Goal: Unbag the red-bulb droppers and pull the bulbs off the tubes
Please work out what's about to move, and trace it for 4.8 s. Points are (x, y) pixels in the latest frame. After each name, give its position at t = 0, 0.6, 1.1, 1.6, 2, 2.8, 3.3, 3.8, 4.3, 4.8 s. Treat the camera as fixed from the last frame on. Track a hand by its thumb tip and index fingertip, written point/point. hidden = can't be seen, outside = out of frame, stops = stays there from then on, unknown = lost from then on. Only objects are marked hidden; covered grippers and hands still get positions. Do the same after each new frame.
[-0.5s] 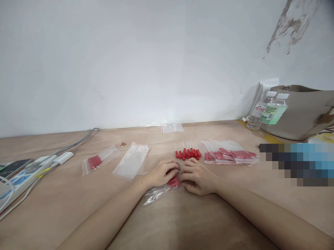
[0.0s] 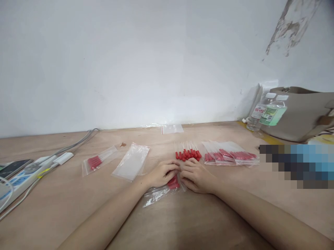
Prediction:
clear zip bag: (163, 190) (162, 196) (163, 197) (165, 196) (165, 194) (164, 192) (163, 186) (162, 179) stops
left hand: (176, 171)/(184, 173) (177, 169)/(177, 167) (178, 177)/(180, 177) (178, 174)/(178, 179) (176, 172)/(177, 177) (180, 176)/(177, 183) (173, 170)/(177, 168) (167, 186)/(168, 165) (167, 186)/(169, 169) (167, 185)/(170, 170)
right hand: (183, 177)/(183, 180) (183, 177)/(182, 178) (183, 181)/(179, 183) (182, 178)/(182, 179) (184, 177)/(183, 180) (183, 179)/(183, 182) (183, 176)/(179, 176) (176, 185)/(176, 177) (175, 185)/(171, 179) (177, 180)/(175, 174)

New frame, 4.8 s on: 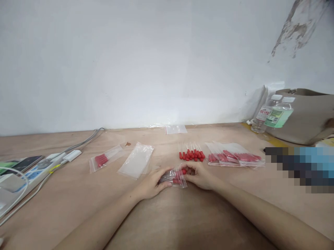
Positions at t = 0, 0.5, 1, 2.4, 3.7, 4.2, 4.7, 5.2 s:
clear zip bag: (166, 178) (167, 178) (166, 183) (166, 183) (168, 179) (168, 181) (167, 183) (164, 193)
bunch of red-bulb droppers: (176, 173) (182, 170) (178, 154) (180, 153) (178, 154) (178, 154) hidden hidden
bunch of red-bulb droppers: (172, 180) (173, 179) (170, 183) (170, 183) (183, 176) (204, 145) (183, 152) (183, 152)
left hand: (172, 183)/(174, 169) (172, 184)/(174, 169) (178, 151)/(182, 157) (183, 154)/(176, 150) (172, 196)/(177, 174) unknown
right hand: (181, 178)/(179, 173) (191, 166)/(191, 165) (185, 160)/(179, 158) (185, 154)/(188, 155) (189, 178)/(192, 172) (211, 139)/(209, 135) (185, 153)/(178, 151) (190, 161)/(186, 158)

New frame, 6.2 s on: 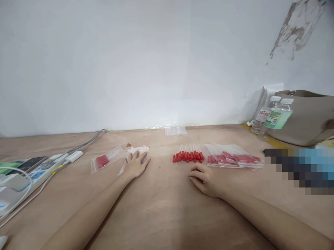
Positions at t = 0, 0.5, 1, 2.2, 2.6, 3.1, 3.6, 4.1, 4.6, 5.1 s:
clear zip bag: (108, 159) (110, 157) (152, 165) (173, 192) (173, 192) (169, 192) (168, 195) (163, 189) (167, 183) (168, 185)
left hand: (149, 158)/(146, 153) (112, 159)/(112, 161) (146, 160)/(149, 160) (180, 181)/(187, 177) (184, 177)/(187, 178) (177, 173)/(182, 176) (183, 181)/(182, 186) (175, 174)/(181, 176) (169, 189)/(171, 172) (171, 191)/(173, 176)
right hand: (193, 178)/(189, 179) (193, 178)/(189, 179) (181, 173)/(179, 173) (184, 184)/(189, 172) (183, 178)/(190, 172) (186, 183)/(183, 182) (188, 180)/(187, 186) (187, 184)/(185, 187) (179, 186)/(179, 183) (180, 185)/(178, 184)

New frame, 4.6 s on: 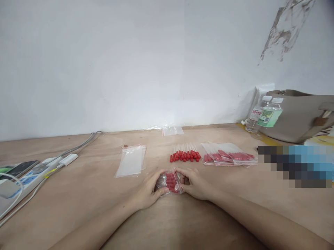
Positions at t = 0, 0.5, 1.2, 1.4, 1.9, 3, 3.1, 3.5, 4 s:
bunch of red-bulb droppers: hidden (170, 180) (177, 176) (178, 175) (198, 139) (180, 153) stops
bunch of red-bulb droppers: hidden hidden (169, 187) (169, 186) (168, 185) (168, 185) (168, 186) (169, 183) (179, 183)
left hand: (166, 189)/(168, 172) (168, 191)/(171, 176) (167, 188)/(169, 174) (167, 187)/(169, 175) (167, 186)/(169, 174) (167, 188)/(170, 176) (166, 187)/(171, 177) (167, 184)/(172, 176) (167, 191)/(174, 176)
right hand: (177, 186)/(176, 183) (178, 184)/(175, 183) (183, 181)/(183, 177) (182, 175)/(183, 175) (208, 140)/(204, 139) (184, 173)/(186, 174) (183, 181)/(181, 181) (178, 195)/(176, 186) (187, 185)/(183, 183)

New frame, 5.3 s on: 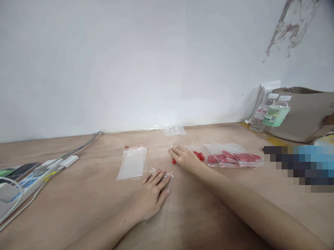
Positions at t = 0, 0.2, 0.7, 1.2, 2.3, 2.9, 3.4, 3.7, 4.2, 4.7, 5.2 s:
clear zip bag: (157, 193) (153, 195) (152, 194) (152, 199) (130, 168) stops
zip bag of red-bulb droppers: hidden hidden hidden (242, 156) (242, 156) (242, 156) (242, 156) (246, 156) (234, 162) (206, 195) (193, 191)
left hand: (168, 191)/(172, 176) (166, 187)/(168, 173) (156, 178)/(156, 171) (156, 183)/(153, 175) (170, 156)/(169, 152) (169, 154)/(170, 155) (169, 154)/(170, 155) (168, 153)/(169, 152) (184, 173)/(186, 171) (186, 184)/(185, 179) (180, 189)/(179, 187)
right hand: (174, 156)/(169, 152) (172, 161)/(170, 159) (173, 167)/(174, 163) (191, 178)/(189, 180) (207, 153)/(207, 154) (236, 167)/(231, 156) (248, 161)/(246, 161) (241, 151)/(248, 150) (231, 160)/(225, 156) (184, 171)/(189, 175) (180, 176)/(171, 177)

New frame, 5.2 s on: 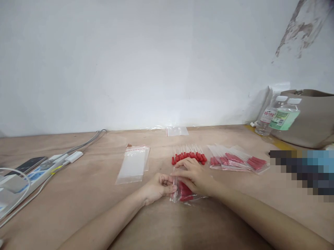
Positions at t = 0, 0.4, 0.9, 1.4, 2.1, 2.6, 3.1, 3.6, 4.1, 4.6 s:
zip bag of red-bulb droppers: (194, 192) (196, 198) (196, 199) (197, 198) (196, 200) (196, 196) (196, 188) (196, 185) (198, 185) (198, 187)
left hand: (181, 189)/(180, 188) (182, 193)/(179, 190) (182, 193)/(181, 189) (183, 183)/(182, 187) (180, 180)/(178, 185) (176, 181)/(178, 181) (177, 184)/(181, 185) (185, 179)/(181, 176) (187, 185)/(189, 178) (184, 186)/(192, 183)
right hand: (181, 177)/(172, 177) (178, 180)/(175, 184) (178, 181)/(179, 183) (180, 177)/(178, 181) (179, 178)/(178, 182) (190, 180)/(188, 179) (204, 195)/(200, 184) (203, 190)/(201, 180) (202, 188)/(203, 183) (202, 190)/(201, 183)

